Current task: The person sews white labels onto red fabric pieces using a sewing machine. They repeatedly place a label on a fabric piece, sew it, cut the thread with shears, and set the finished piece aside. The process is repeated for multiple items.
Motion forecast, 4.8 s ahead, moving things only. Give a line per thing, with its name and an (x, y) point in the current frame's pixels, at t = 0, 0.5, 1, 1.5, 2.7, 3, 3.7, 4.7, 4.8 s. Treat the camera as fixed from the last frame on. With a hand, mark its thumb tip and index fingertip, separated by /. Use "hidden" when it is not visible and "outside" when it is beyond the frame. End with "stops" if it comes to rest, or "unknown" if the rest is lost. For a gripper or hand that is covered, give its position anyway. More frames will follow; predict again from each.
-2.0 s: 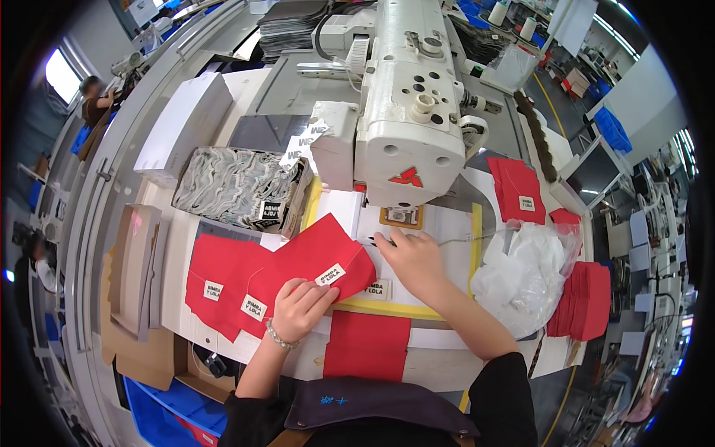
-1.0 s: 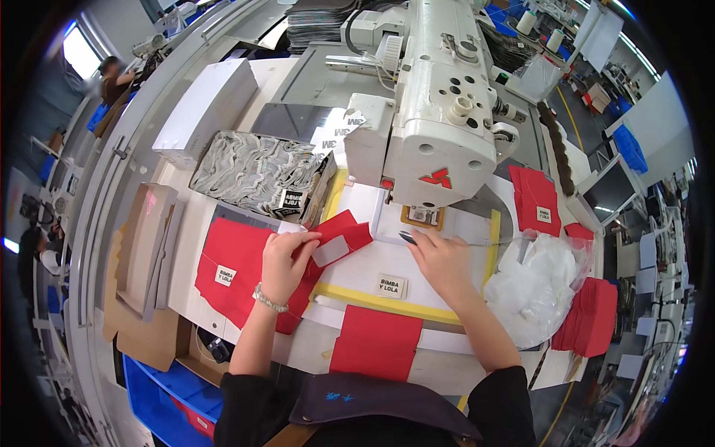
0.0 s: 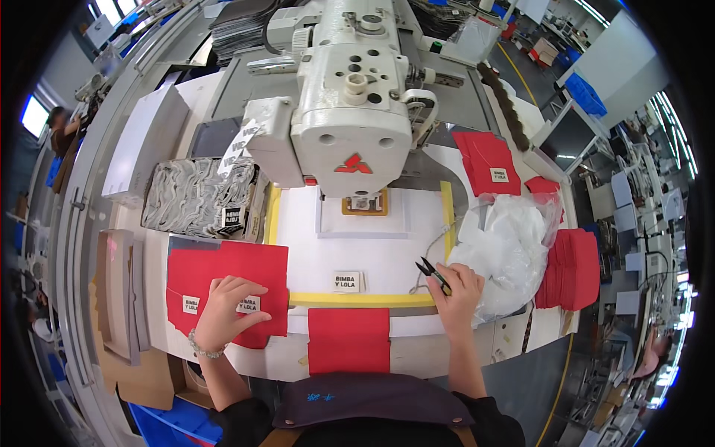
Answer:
black and green thread shears: (436, 277) (448, 268) stops
thin white backing piece: hidden hidden hidden (497, 270) (391, 286) (389, 288) (392, 284) (334, 277) (333, 275)
left hand: (268, 321)/(262, 294) (314, 304)/(316, 286) (325, 305)/(327, 286) (352, 304)/(358, 286) (378, 283)/(374, 278) (374, 283)/(372, 277) (377, 292)/(380, 284) (347, 281)/(347, 271) (345, 279)/(346, 269)
right hand: (432, 279)/(441, 267) (479, 275)/(481, 265) (486, 273)/(489, 260) (475, 266)/(478, 265) (400, 298)/(402, 283) (407, 295)/(406, 294) (401, 306)/(414, 287) (483, 283)/(493, 266) (482, 281)/(491, 262)

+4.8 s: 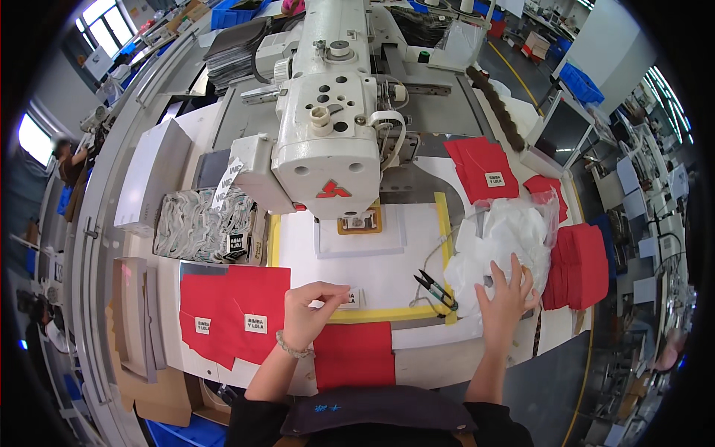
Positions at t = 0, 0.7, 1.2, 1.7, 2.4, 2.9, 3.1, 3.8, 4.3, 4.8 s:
black and green thread shears: (437, 291) hidden hidden hidden hidden hidden hidden hidden (427, 276) (443, 278)
thin white backing piece: (334, 293) (362, 264) (367, 245) (359, 227) (359, 224) stops
left hand: (345, 296)/(345, 287) (348, 277)/(351, 261) (363, 288)/(365, 248) (367, 280)/(360, 235) (370, 268)/(344, 224) (376, 289)/(358, 239) (384, 290)/(372, 243) (388, 265)/(373, 223) (374, 258)/(374, 230) (373, 335)/(373, 334)
right hand: (484, 288)/(493, 268) (377, 264)/(374, 260) (379, 262)/(376, 246) (373, 259)/(374, 235) (379, 255)/(374, 232) (384, 256)/(377, 236) (386, 255)/(381, 237) (384, 257)/(379, 238) (423, 282)/(421, 256) (447, 289)/(448, 277)

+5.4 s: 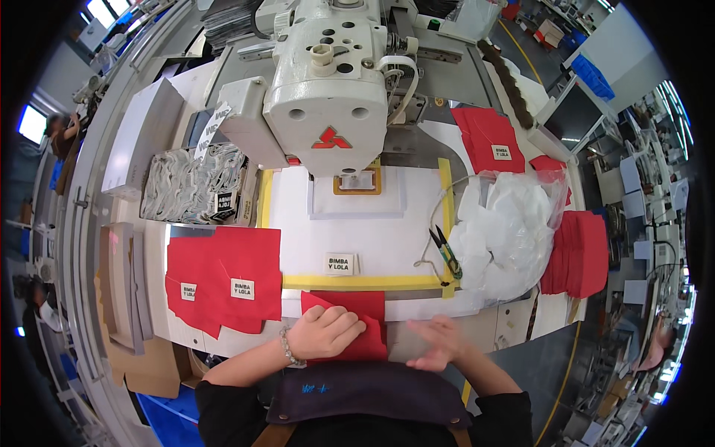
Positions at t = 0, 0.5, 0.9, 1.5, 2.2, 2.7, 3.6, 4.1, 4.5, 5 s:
red fabric piece: (352, 325) (432, 223) (431, 215) (414, 203) (409, 202) (355, 188) stops
left hand: (351, 329)/(360, 320) (418, 262)/(429, 242) (379, 242)/(390, 233) (362, 232)/(371, 223) (353, 228)/(365, 218) (322, 213)/(326, 201) (321, 226)/(314, 214) stops
right hand: (407, 354)/(409, 354) (445, 250)/(458, 209) (445, 239)/(456, 197) (429, 227)/(442, 180) (429, 228)/(440, 182) (396, 215)/(388, 186) (392, 221)/(385, 207) (410, 222)/(398, 211) stops

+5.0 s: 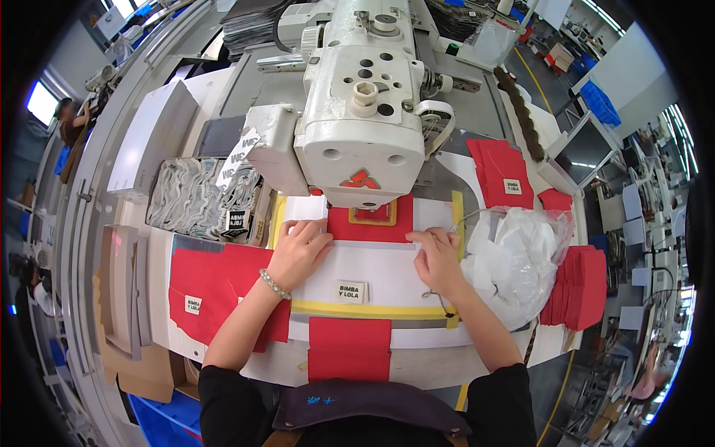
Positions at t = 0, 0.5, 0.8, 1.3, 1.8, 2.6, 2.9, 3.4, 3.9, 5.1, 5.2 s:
white BIMBA Y LOLA label: (351, 292) (351, 292) (351, 292) (350, 293) (350, 281) (366, 213) stops
left hand: (328, 248)/(328, 238) (327, 247)/(327, 240) (326, 247)/(326, 239) (348, 306)/(354, 287) (350, 292)/(349, 274) (359, 259)/(363, 224) (364, 260)/(366, 223) (369, 262)/(370, 223) (376, 261)/(370, 222) (359, 248)/(345, 203) (362, 248)/(346, 203)
right hand: (423, 253)/(410, 237) (422, 254)/(411, 245) (419, 254)/(411, 248) (408, 263)/(400, 253) (368, 295)/(364, 275) (377, 223)/(377, 218) (381, 223)/(380, 217) (380, 222)/(379, 215) (394, 227)/(383, 217) (379, 234)/(367, 217) (381, 233)/(368, 217)

